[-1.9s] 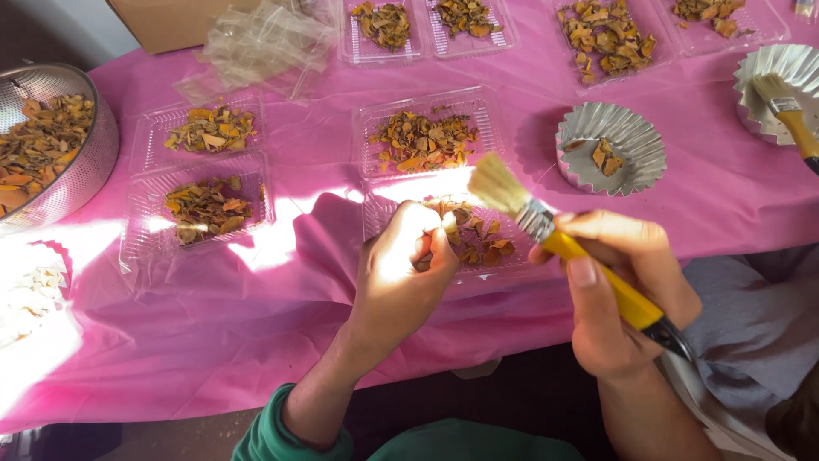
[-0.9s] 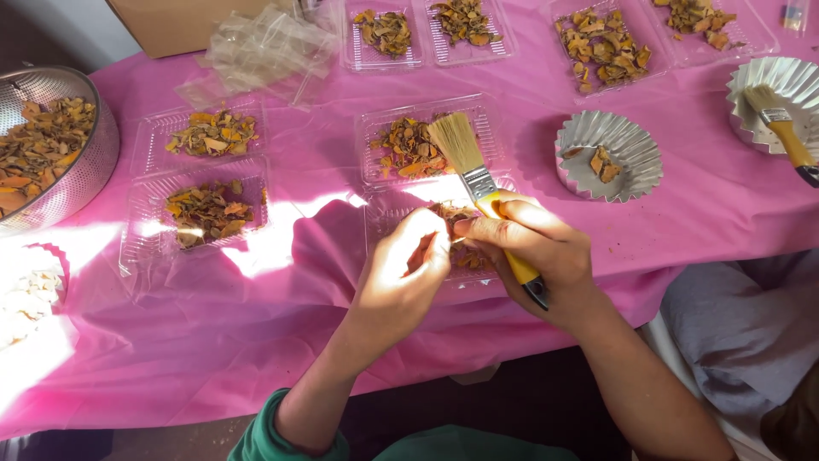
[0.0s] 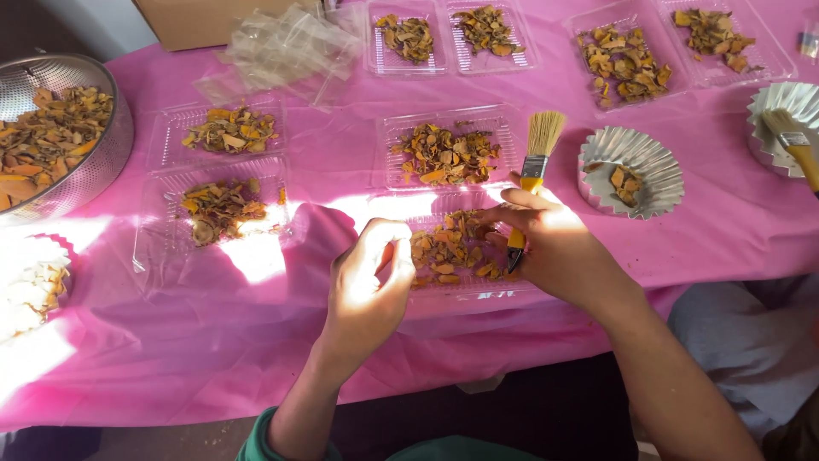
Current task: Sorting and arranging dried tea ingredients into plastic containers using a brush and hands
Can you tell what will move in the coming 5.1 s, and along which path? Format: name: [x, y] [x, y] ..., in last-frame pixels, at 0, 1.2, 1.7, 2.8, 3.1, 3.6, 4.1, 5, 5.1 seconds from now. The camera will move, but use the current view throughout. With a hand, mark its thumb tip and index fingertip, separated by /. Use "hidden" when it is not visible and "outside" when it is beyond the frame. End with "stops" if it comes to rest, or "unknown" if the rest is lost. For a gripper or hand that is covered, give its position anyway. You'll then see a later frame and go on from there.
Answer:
yellow-handled paintbrush: [527, 192] [599, 250] [587, 304] [562, 230] [578, 315] [633, 255] [674, 184] [529, 209] [532, 207]
small dried root slice: hidden [474, 225] [461, 225] [495, 247] [477, 235] [474, 231] [613, 178] [633, 159] [633, 159]
left hand: [397, 245]/[410, 243] [462, 244]/[474, 240] [460, 239]/[464, 243] [496, 250]/[496, 251] [474, 248]/[471, 253] [463, 242]/[464, 255] [399, 217]/[404, 209] [407, 259]/[414, 256] [407, 259]/[417, 257]
right hand: [483, 244]/[478, 231] [621, 248]/[565, 209] [628, 345]/[560, 291] [548, 228]/[529, 215] [566, 311]/[553, 284] [614, 265]/[588, 256] [620, 184]/[628, 176] [569, 268]/[500, 273] [519, 272]/[503, 270]

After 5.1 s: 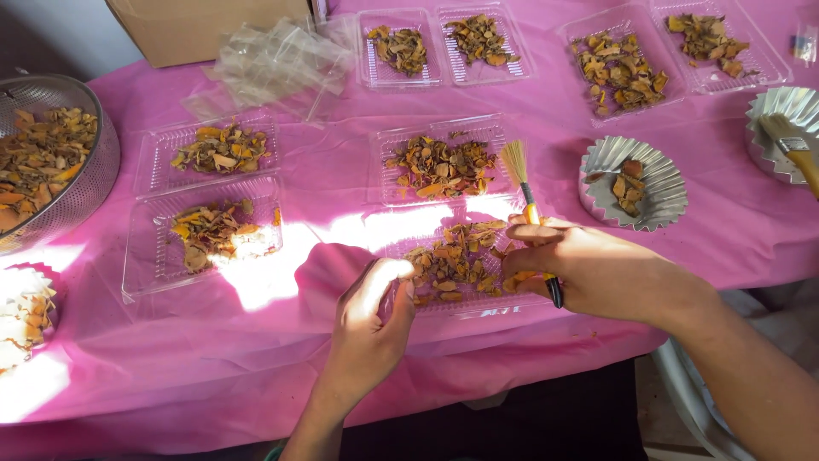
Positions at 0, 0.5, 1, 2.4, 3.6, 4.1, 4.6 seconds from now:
yellow-handled paintbrush: [534, 220] [557, 219] [564, 233] [545, 251] [625, 298] [598, 337] [598, 234]
small dried root slice: hidden [496, 255] [480, 249] [481, 276] [471, 249] [485, 252] [532, 255]
left hand: [407, 282]/[417, 279] [475, 267]/[473, 283] [469, 257]/[471, 271] [459, 278]/[459, 296] [461, 274]/[459, 284] [478, 262]/[470, 291] [479, 274]/[488, 276]
right hand: [523, 288]/[506, 285] [504, 267]/[504, 251] [522, 272]/[499, 247] [500, 292]/[497, 270] [660, 344]/[631, 284] [686, 358]/[586, 350] [550, 255]/[543, 260]

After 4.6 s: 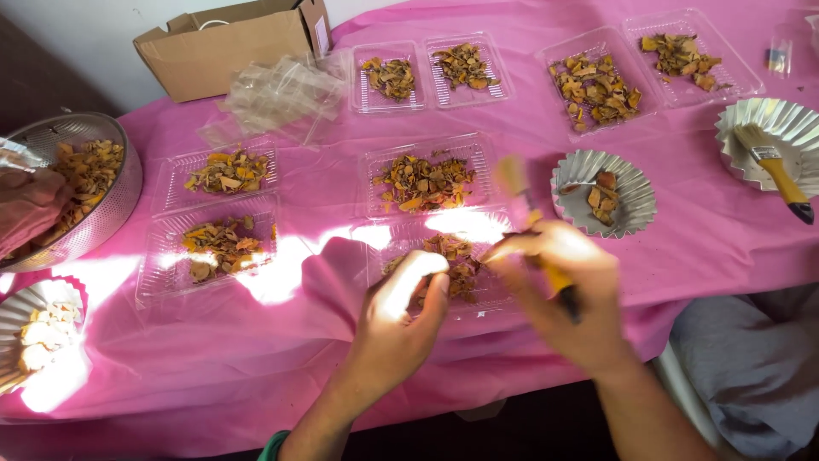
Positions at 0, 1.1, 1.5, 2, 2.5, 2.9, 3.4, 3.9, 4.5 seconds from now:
yellow-handled paintbrush: [540, 239] [450, 218] [497, 223] [533, 227] [554, 313] [557, 307] [479, 241] [484, 247] [512, 322]
small dried root slice: hidden hidden [457, 257] [457, 258] [446, 252] [442, 251] [448, 274] [457, 269] [433, 256]
left hand: [441, 278]/[450, 280] [383, 289]/[379, 260] [436, 267]/[433, 255] [451, 261]/[454, 270] [441, 255]/[432, 275] [431, 268]/[431, 274] [440, 272]/[432, 296] [449, 275]/[440, 295] [431, 269]/[431, 268]
right hand: [498, 258]/[495, 264] [432, 267]/[434, 257] [451, 258]/[464, 262] [523, 236]/[496, 236] [588, 317]/[545, 303] [593, 316]/[557, 297] [462, 280]/[462, 266] [467, 270]/[466, 275] [513, 331]/[499, 300]

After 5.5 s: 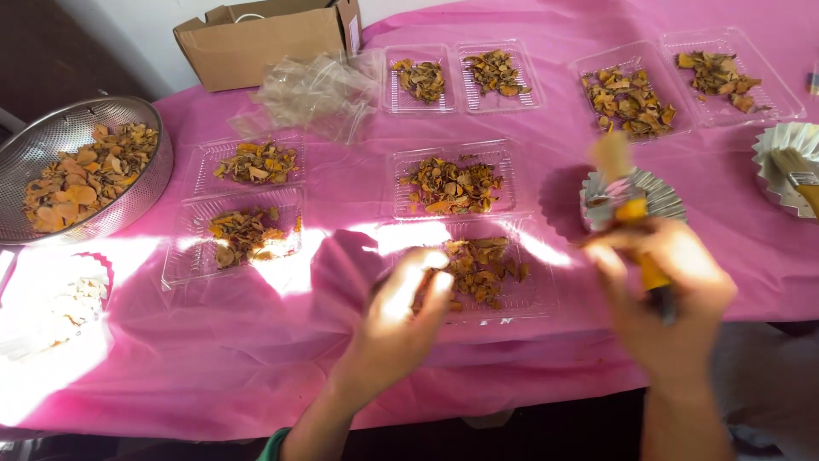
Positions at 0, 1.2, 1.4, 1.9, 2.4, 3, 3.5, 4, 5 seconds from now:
yellow-handled paintbrush: [637, 228] [518, 198] [524, 199] [542, 214] [549, 216] [555, 215] [592, 210] [592, 319] [523, 259]
small dried root slice: hidden hidden hidden [493, 255] [503, 252] [502, 255] [484, 254] [476, 253] [477, 285]
left hand: [443, 279]/[450, 268] [406, 282]/[403, 258] [405, 281]/[405, 259] [485, 262]/[490, 264] [494, 252]/[497, 261] [484, 258]/[487, 273] [467, 262]/[472, 267] [468, 256]/[466, 271] [474, 294]/[462, 311]
right hand: [602, 245]/[597, 253] [502, 254]/[491, 243] [503, 256]/[494, 239] [505, 267]/[502, 254] [508, 263]/[506, 255] [513, 254]/[513, 258] [547, 240]/[543, 228] [642, 349]/[559, 323] [491, 287]/[491, 284]

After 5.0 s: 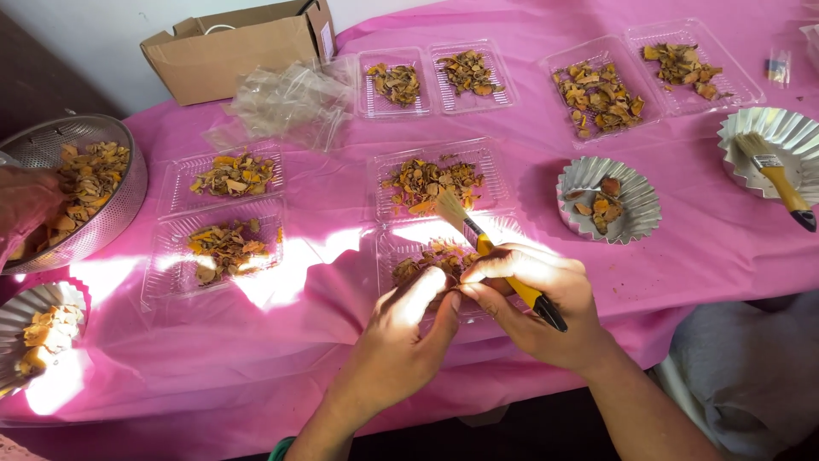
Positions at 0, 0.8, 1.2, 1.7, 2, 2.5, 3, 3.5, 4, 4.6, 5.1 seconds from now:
yellow-handled paintbrush: [499, 259] [562, 321] [502, 279] [681, 189] [614, 199] [476, 244] [499, 245] [511, 252] [565, 307] [497, 259] [500, 272]
small dried root slice: [457, 287] [439, 274] [460, 291] [624, 193] hidden hidden hidden hidden hidden hidden hidden
small dried root slice: hidden hidden hidden hidden hidden hidden hidden hidden [444, 263] [451, 279] [465, 282]
left hand: [455, 296]/[444, 314] [432, 287]/[429, 299] [449, 304]/[462, 312] [380, 275]/[384, 261] [365, 279]/[370, 268] [381, 283]/[392, 285] [442, 270]/[444, 285] [452, 278]/[449, 291] [442, 271]/[425, 284] [439, 283]/[424, 295] [461, 293]/[460, 305]
right hand: [469, 288]/[470, 285] [611, 351]/[553, 324] [473, 306]/[469, 279] [643, 192]/[642, 192] [596, 223]/[572, 210] [477, 293]/[464, 288] [475, 292]/[474, 277] [487, 289]/[480, 275] [593, 316]/[548, 299] [474, 293]/[462, 270] [473, 289]/[469, 284]

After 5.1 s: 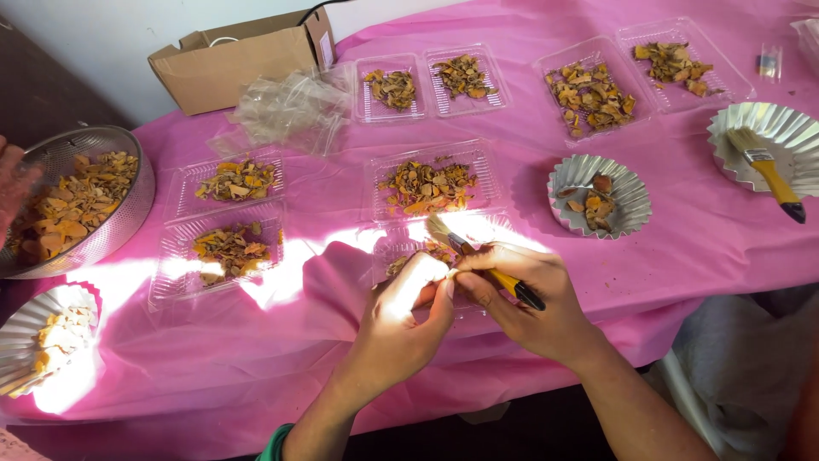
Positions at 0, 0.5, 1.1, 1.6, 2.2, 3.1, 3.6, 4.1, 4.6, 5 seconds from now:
yellow-handled paintbrush: [486, 262] [552, 320] [500, 265] [619, 177] [509, 208] [519, 220] [494, 229] [514, 320] [539, 286] [481, 246]
small dried root slice: [453, 273] [436, 257] [465, 283] [583, 177] hidden hidden hidden hidden hidden hidden
small dried root slice: hidden hidden hidden hidden hidden [464, 257] [452, 260] [433, 258] [429, 262] [452, 273]
left hand: [450, 284]/[449, 296] [432, 265]/[428, 277] [452, 296]/[455, 298] [373, 275]/[371, 260] [386, 277]/[384, 268] [455, 284]/[460, 267] [445, 272]/[443, 287] [426, 274]/[432, 268] [416, 281]/[409, 282] [436, 274]/[427, 293]
right hand: [461, 279]/[456, 275] [568, 327]/[542, 299] [478, 288]/[471, 280] [604, 187]/[586, 176] [499, 261]/[466, 237] [476, 256]/[480, 256] [460, 257]/[458, 259] [558, 364]/[505, 307] [558, 307]/[520, 275] [467, 275]/[459, 274]

